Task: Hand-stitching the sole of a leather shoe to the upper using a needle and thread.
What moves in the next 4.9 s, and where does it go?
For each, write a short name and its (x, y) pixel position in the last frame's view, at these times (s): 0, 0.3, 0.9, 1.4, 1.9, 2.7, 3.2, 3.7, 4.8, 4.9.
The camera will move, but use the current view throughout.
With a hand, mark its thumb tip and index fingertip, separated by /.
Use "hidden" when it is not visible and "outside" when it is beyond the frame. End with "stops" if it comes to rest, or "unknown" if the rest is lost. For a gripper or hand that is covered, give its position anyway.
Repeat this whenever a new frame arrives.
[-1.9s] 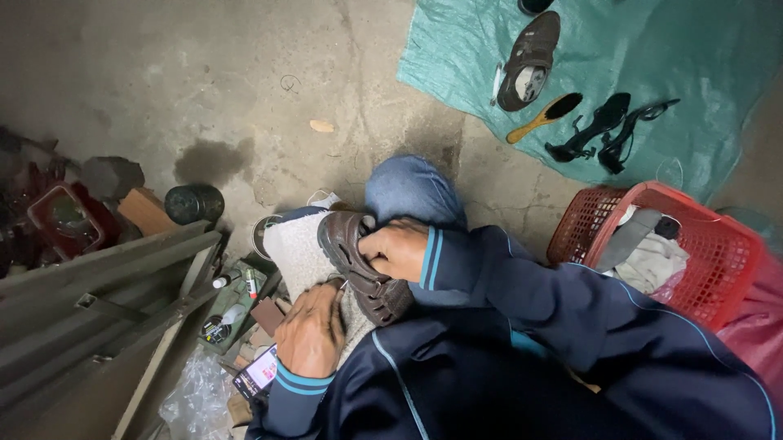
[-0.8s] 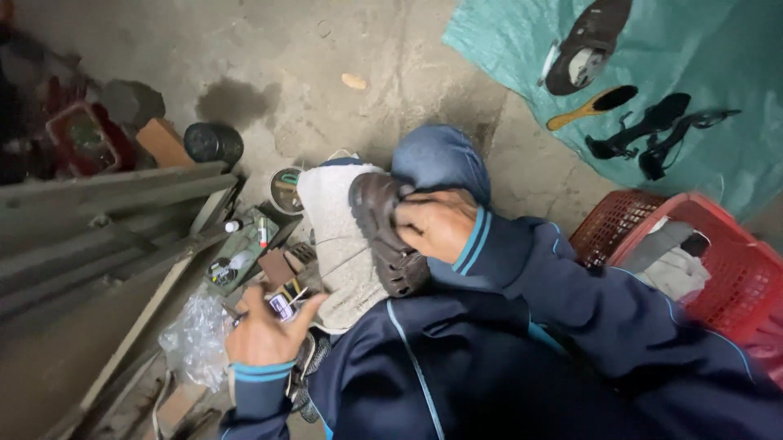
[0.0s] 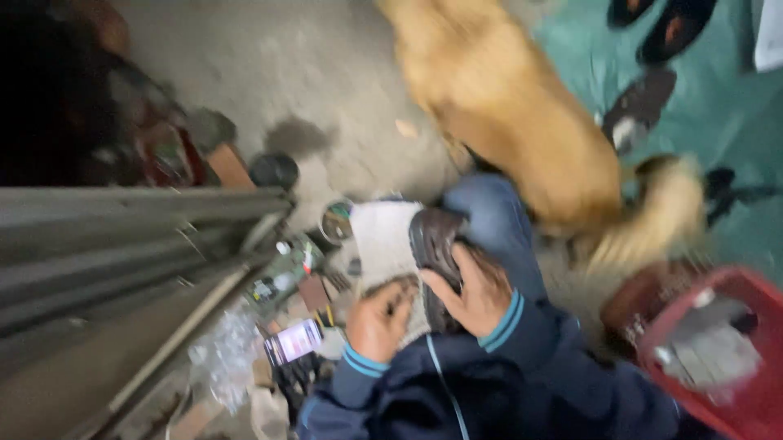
brown leather sandal shoe: (438, 263) (434, 260) (428, 261) (425, 257) (437, 268) (460, 265) stops
red plastic basket with rags: (710, 348) (710, 348) (710, 348) (710, 348) (710, 348) (712, 325) (698, 358) (616, 402) (654, 416) (661, 414)
stitching awl needle: (394, 306) (393, 322) (411, 323) (408, 328) (383, 303) (348, 289) (371, 293) (380, 295) (395, 306) (397, 307)
left hand: (412, 296)/(413, 294) (416, 316)/(408, 327) (422, 314)/(406, 334) (409, 313)/(399, 335) (398, 295)/(391, 300) (357, 283)/(352, 305) (390, 278)/(380, 298) (398, 281)/(391, 301) (411, 291)/(406, 310) (416, 289)/(409, 309)
right hand: (423, 272)/(445, 260) (424, 264)/(438, 249) (419, 264)/(437, 248) (420, 259)/(434, 241) (426, 249)/(437, 234) (618, 340)/(631, 341) (589, 361)/(609, 370) (544, 385)/(549, 372) (520, 311)/(522, 309) (525, 317)/(528, 311)

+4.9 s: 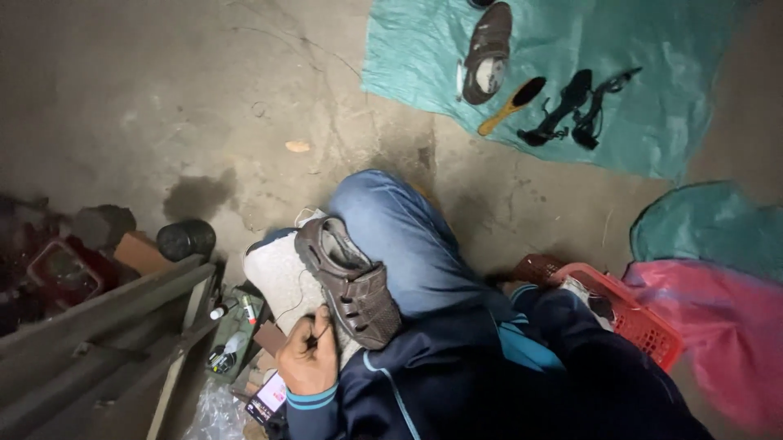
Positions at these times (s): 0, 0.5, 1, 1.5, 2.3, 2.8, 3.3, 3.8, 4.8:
brown leather sandal shoe: (349, 282) (349, 282) (326, 287) (352, 268) (369, 302) (363, 300) (366, 293) stops
red plastic basket with rags: (615, 313) (541, 314) stops
stitching awl needle: (313, 339) (303, 360) (312, 382) (284, 349) (264, 410) (274, 390) (286, 367) (299, 341) (328, 342)
dark stitching thread: (295, 306) (295, 306) (295, 306) (305, 297) (304, 298) (303, 299) (352, 266) (407, 230) (413, 249)
left hand: (325, 313)/(326, 334) (317, 342)/(310, 356) (308, 341)/(309, 385) (283, 316)/(277, 305) (259, 390)/(257, 368) unknown
right hand: (478, 276)/(481, 268) (425, 262)/(421, 241) (319, 304)/(319, 236) (345, 293)/(343, 243) (343, 291)/(355, 250) (367, 276)/(374, 270) (441, 212)/(459, 236) (451, 184)/(464, 208) (471, 185)/(466, 193)

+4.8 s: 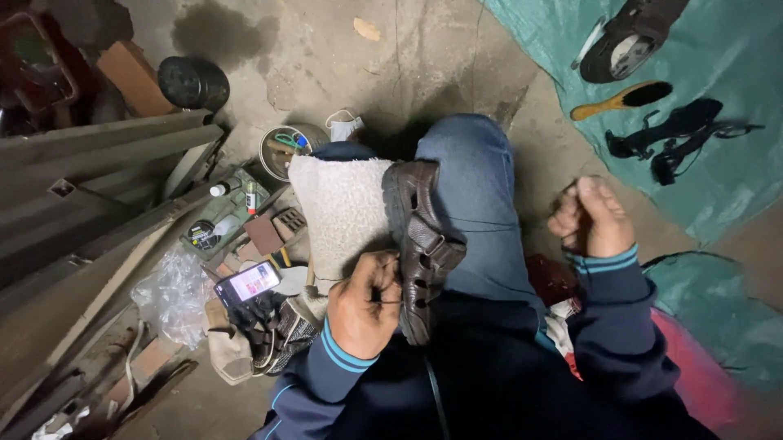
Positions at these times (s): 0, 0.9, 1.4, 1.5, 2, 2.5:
stitching awl needle: (379, 297) (387, 349) (386, 358) (389, 358) (338, 338) (317, 279)
dark stitching thread: (495, 229) (334, 327) (328, 302) (328, 305) hidden hidden
left hand: (393, 284)/(393, 260) (411, 310)/(377, 279) (409, 318)/(371, 288) (412, 322)/(374, 290) (367, 315)/(366, 310) (345, 262)/(351, 299)
right hand: (587, 185)/(576, 191) (525, 275)/(528, 285) (444, 251)/(438, 255) (446, 257)/(434, 257) (432, 242)/(417, 239) (437, 235)/(425, 208)

